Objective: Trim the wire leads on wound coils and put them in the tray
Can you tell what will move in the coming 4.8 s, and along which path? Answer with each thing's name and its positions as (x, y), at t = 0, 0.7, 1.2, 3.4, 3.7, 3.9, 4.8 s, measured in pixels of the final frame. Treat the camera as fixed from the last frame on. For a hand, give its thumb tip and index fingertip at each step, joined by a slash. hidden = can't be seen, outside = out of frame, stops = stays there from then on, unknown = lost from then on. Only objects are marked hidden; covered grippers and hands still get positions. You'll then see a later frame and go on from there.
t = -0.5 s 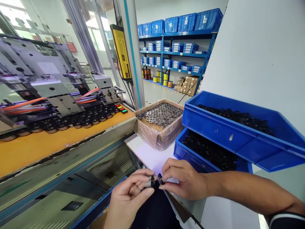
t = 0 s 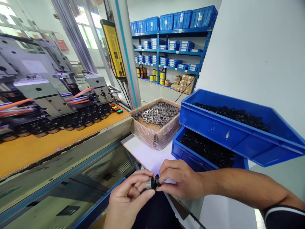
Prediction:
metal stator core ring: (152, 183) (152, 185) (152, 189) (127, 197) (123, 193) (133, 185) (151, 188)
black plastic insulator cap: (157, 181) (157, 184) (157, 189) hidden hidden hidden hidden
left hand: (154, 188)/(149, 179) (159, 190)/(153, 174) (161, 194)/(155, 178) (137, 203)/(132, 189) (132, 199)/(127, 185) (140, 189)/(138, 176) (158, 195)/(154, 177)
right hand: (156, 191)/(160, 187) (159, 187)/(156, 179) (160, 191)/(156, 186) unknown

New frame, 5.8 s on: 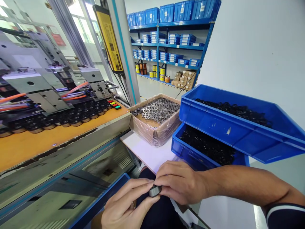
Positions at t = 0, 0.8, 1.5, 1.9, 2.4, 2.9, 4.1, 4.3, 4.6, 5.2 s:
metal stator core ring: (154, 191) (156, 183) (156, 180) hidden hidden hidden hidden hidden hidden hidden
black plastic insulator cap: (155, 186) (155, 180) (155, 176) hidden hidden hidden hidden hidden hidden hidden
metal stator core ring: hidden hidden hidden hidden hidden hidden (130, 179) (137, 189) (146, 185) (147, 182)
black plastic insulator cap: hidden hidden hidden hidden hidden hidden (166, 141) (152, 177) (154, 185) (154, 180)
left hand: (156, 195)/(156, 189) (156, 184)/(154, 178) (150, 182)/(151, 173) (106, 160)/(105, 160) (47, 129)/(45, 126) (145, 115)/(141, 114) (130, 186)/(130, 172) (137, 194)/(135, 186) (148, 190)/(146, 180) (150, 187)/(147, 178)
right hand: (159, 190)/(156, 186) (160, 185)/(156, 183) (159, 184)/(157, 178) (169, 162)/(165, 148) (188, 149)/(189, 151) unknown

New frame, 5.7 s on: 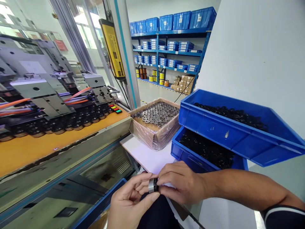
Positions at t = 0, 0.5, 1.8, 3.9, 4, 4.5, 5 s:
metal stator core ring: (152, 186) (151, 189) (151, 193) (133, 192) (129, 192) (147, 184) (152, 186)
black plastic insulator cap: (156, 184) (156, 189) (155, 193) hidden hidden hidden hidden
left hand: (161, 190)/(153, 176) (163, 194)/(154, 180) (162, 201)/(154, 181) (140, 199)/(137, 183) (138, 199)/(134, 183) (153, 192)/(150, 176) (160, 190)/(153, 176)
right hand: (160, 186)/(157, 186) (159, 194)/(156, 186) (160, 200)/(155, 187) (210, 110)/(216, 122) (211, 102)/(213, 109) (155, 193)/(156, 191) (160, 188)/(156, 181)

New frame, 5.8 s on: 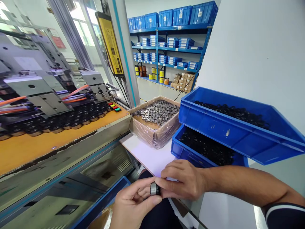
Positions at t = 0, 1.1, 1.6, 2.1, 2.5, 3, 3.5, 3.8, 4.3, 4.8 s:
metal stator core ring: (153, 189) (160, 186) (158, 186) (159, 185) hidden hidden hidden hidden hidden hidden
black plastic insulator cap: (158, 189) (158, 182) (156, 182) (159, 182) hidden hidden hidden hidden hidden hidden
left hand: (167, 195)/(158, 180) (153, 186)/(157, 175) (153, 185)/(152, 176) (157, 189)/(153, 190) (18, 141)/(14, 146) (23, 135)/(25, 134) (144, 116)/(141, 115) (142, 118)/(140, 115) (148, 116)/(146, 113) (131, 175)/(132, 165)
right hand: (159, 200)/(157, 181) (163, 191)/(160, 184) (161, 191)/(158, 179) (162, 189)/(160, 181) (164, 191)/(154, 179) (186, 144)/(183, 146) unknown

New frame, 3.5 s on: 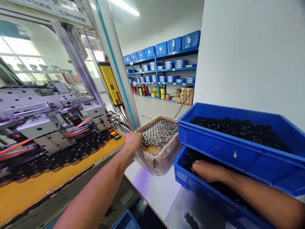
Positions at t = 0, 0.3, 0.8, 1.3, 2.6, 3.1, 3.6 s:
metal stator core ring: hidden hidden hidden (120, 222) outside outside outside
left hand: (144, 140)/(141, 139) (143, 142)/(141, 139) (148, 141)/(146, 137) (124, 228)/(126, 212) outside/(154, 221) outside/(152, 224) outside

